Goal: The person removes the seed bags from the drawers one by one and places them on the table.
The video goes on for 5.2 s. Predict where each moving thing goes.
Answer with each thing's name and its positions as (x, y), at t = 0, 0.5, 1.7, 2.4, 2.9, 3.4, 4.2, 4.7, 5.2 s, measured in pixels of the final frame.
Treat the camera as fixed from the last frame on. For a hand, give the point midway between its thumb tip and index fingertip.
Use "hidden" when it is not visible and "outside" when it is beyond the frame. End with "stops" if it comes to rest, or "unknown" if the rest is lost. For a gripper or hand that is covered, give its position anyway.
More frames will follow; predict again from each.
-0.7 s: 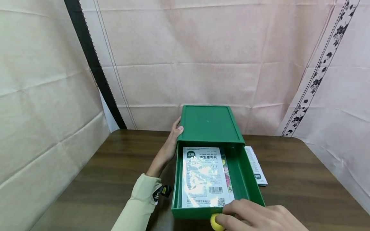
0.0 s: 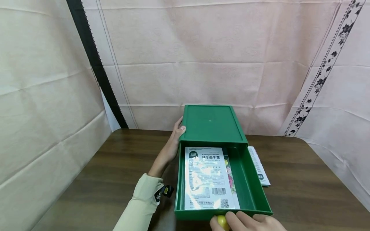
white seed bag with printed text: (208, 178) (208, 178) (208, 178) (209, 181) (208, 182) (208, 177) (212, 165) (220, 162) (232, 157)
right hand: outside outside (221, 201) (217, 197) (217, 200) (222, 199) (224, 183) (233, 178) (247, 162)

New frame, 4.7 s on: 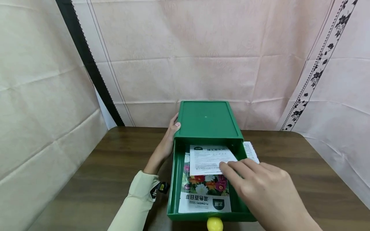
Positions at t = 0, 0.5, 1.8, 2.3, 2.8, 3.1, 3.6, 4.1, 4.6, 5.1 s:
white seed bag with printed text: (213, 160) (224, 154) hidden (240, 157) (253, 139) (256, 133) (255, 138) (253, 142) (248, 146) (247, 147)
right hand: (227, 175) (240, 158) unknown

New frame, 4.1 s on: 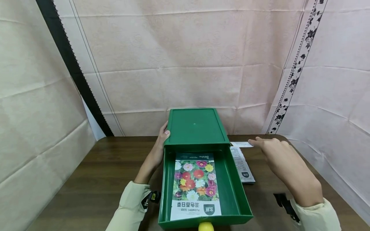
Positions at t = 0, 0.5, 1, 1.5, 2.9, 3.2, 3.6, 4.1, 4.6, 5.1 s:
white seed bag with printed text: (241, 144) (238, 149) (237, 150) (237, 153) (239, 159) stops
right hand: (258, 147) (249, 151) (245, 153) (243, 159) (236, 172) (235, 174) (237, 171) (238, 165) (238, 158) (238, 152)

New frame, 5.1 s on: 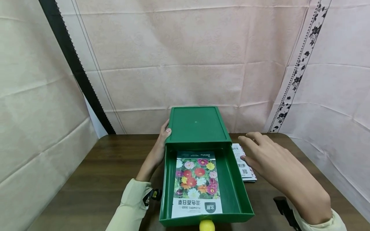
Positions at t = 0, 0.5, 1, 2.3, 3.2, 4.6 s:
seed bag with colorful flower picture: (197, 183) (197, 183) (197, 183) (197, 182) (199, 180) (197, 167)
right hand: (239, 150) (234, 157) (215, 181) (203, 202) (204, 194) (209, 172)

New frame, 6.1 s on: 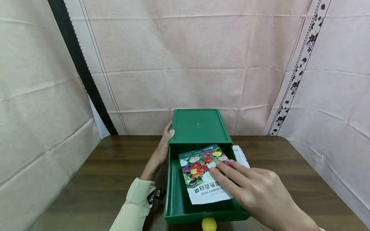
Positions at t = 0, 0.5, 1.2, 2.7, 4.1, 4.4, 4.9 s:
seed bag with colorful flower picture: (207, 173) (213, 167) (224, 141) (249, 135) (241, 155) (242, 160) (242, 163)
right hand: (217, 177) (224, 167) (235, 143) (260, 138) (246, 160) (243, 167) (243, 168)

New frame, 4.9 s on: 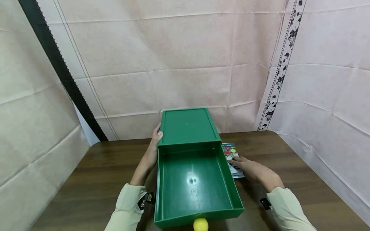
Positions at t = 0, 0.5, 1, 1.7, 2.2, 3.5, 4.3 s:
right hand: (235, 165) (237, 166) (233, 165) (231, 159) (233, 164) (220, 222) outside

